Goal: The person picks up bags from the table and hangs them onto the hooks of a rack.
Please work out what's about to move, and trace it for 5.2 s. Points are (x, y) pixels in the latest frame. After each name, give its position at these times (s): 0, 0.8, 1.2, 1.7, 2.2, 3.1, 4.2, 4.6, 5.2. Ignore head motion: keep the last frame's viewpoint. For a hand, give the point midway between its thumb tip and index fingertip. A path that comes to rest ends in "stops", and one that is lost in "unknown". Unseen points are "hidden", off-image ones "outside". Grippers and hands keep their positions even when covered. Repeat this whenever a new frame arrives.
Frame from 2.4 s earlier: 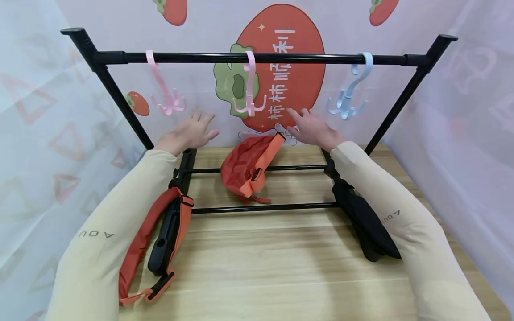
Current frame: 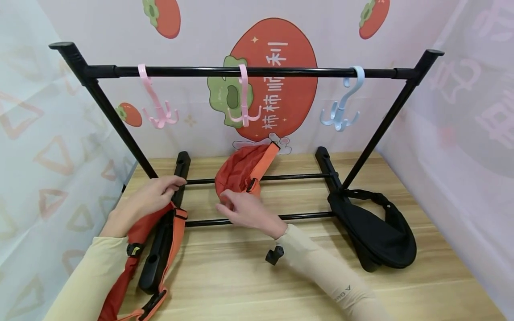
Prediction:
red waist bag with orange strap: (133, 262) (133, 262) (132, 263) (132, 263) (132, 265) (133, 268) (138, 260) (165, 241) (184, 230)
left hand: (175, 185) (172, 209) (176, 208) (177, 208) (178, 205) (178, 192) (163, 175) (155, 169) (144, 164)
right hand: (214, 205) (188, 242) (170, 263) (158, 278) (168, 282) (178, 265) (183, 240) (197, 220) (213, 184)

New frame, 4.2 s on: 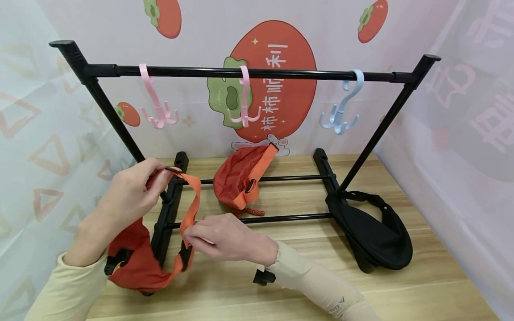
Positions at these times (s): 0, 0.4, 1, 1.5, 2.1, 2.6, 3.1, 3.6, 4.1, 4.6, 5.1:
red waist bag with orange strap: (140, 260) (167, 241) (186, 230) (191, 218) (187, 218) (180, 217) (172, 212) (173, 201) (168, 195) (168, 190) (169, 188)
left hand: (163, 175) (155, 169) (144, 164) (147, 157) (151, 148) (158, 153) (136, 122) (120, 116) (116, 107) (118, 103) (123, 99)
right hand: (182, 241) (196, 220) (213, 185) (209, 163) (205, 132) (201, 120) (191, 110) (179, 107) (174, 98) (174, 96) (169, 98)

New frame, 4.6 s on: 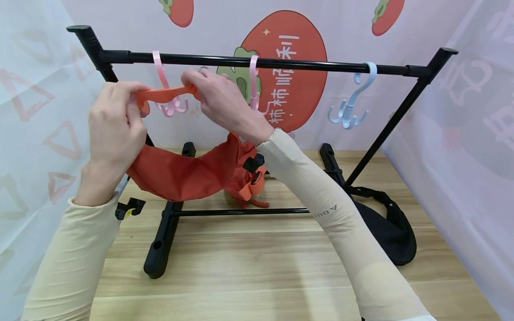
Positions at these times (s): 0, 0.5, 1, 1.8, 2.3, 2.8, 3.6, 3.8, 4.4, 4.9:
left hand: (132, 91) (136, 87) (134, 91) (137, 100) (144, 105) (149, 109) (166, 124) (172, 129) (202, 148) (229, 158)
right hand: (186, 86) (181, 88) (180, 90) (181, 100) (182, 101) (185, 104) (204, 118) (211, 123) (231, 135) (242, 142)

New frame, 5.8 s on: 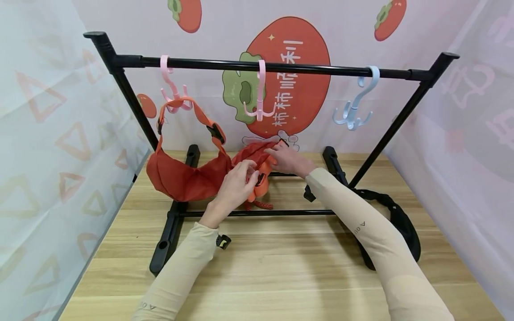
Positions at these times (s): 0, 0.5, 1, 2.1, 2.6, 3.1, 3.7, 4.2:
red waist bag with orange strap and zipper cord: (253, 164) (253, 164) (254, 165) (258, 163) (259, 160) (264, 158) (275, 159) (280, 160)
left hand: (253, 170) (260, 171) (263, 177) (267, 178) (268, 175) (266, 173) (275, 173) (276, 176)
right hand: (264, 159) (269, 161) (266, 162) (273, 166) (280, 157) (286, 151) (287, 144) (287, 139)

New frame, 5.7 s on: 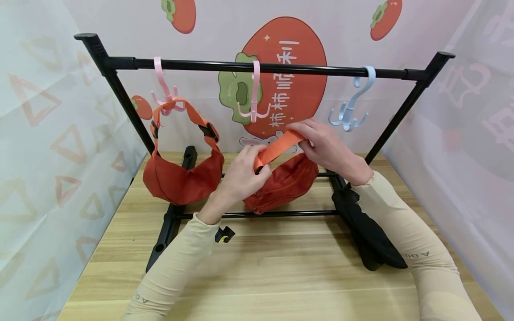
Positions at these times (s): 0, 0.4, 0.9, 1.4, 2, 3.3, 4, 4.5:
red waist bag with orange strap and zipper cord: (283, 183) (282, 191) (279, 199) (273, 206) (270, 203) (268, 185) (268, 178) (267, 176)
left hand: (264, 158) (260, 154) (259, 152) (254, 160) (248, 158) (234, 115) (228, 107) (231, 103)
right hand: (287, 134) (291, 135) (291, 139) (294, 144) (296, 142) (288, 115) (288, 109) (286, 103)

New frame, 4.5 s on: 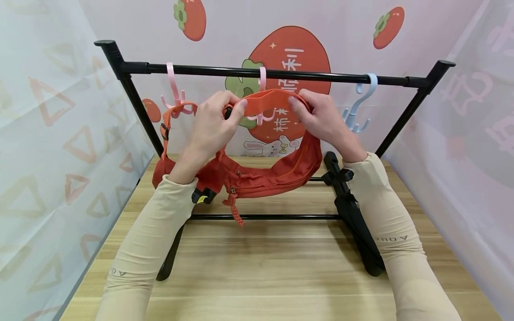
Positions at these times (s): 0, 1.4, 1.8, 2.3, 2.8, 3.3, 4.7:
left hand: (238, 106) (246, 111) (245, 115) (245, 116) (246, 119) (245, 120) (267, 151)
right hand: (290, 107) (291, 110) (288, 115) (286, 116) (280, 121) (279, 126) (293, 144)

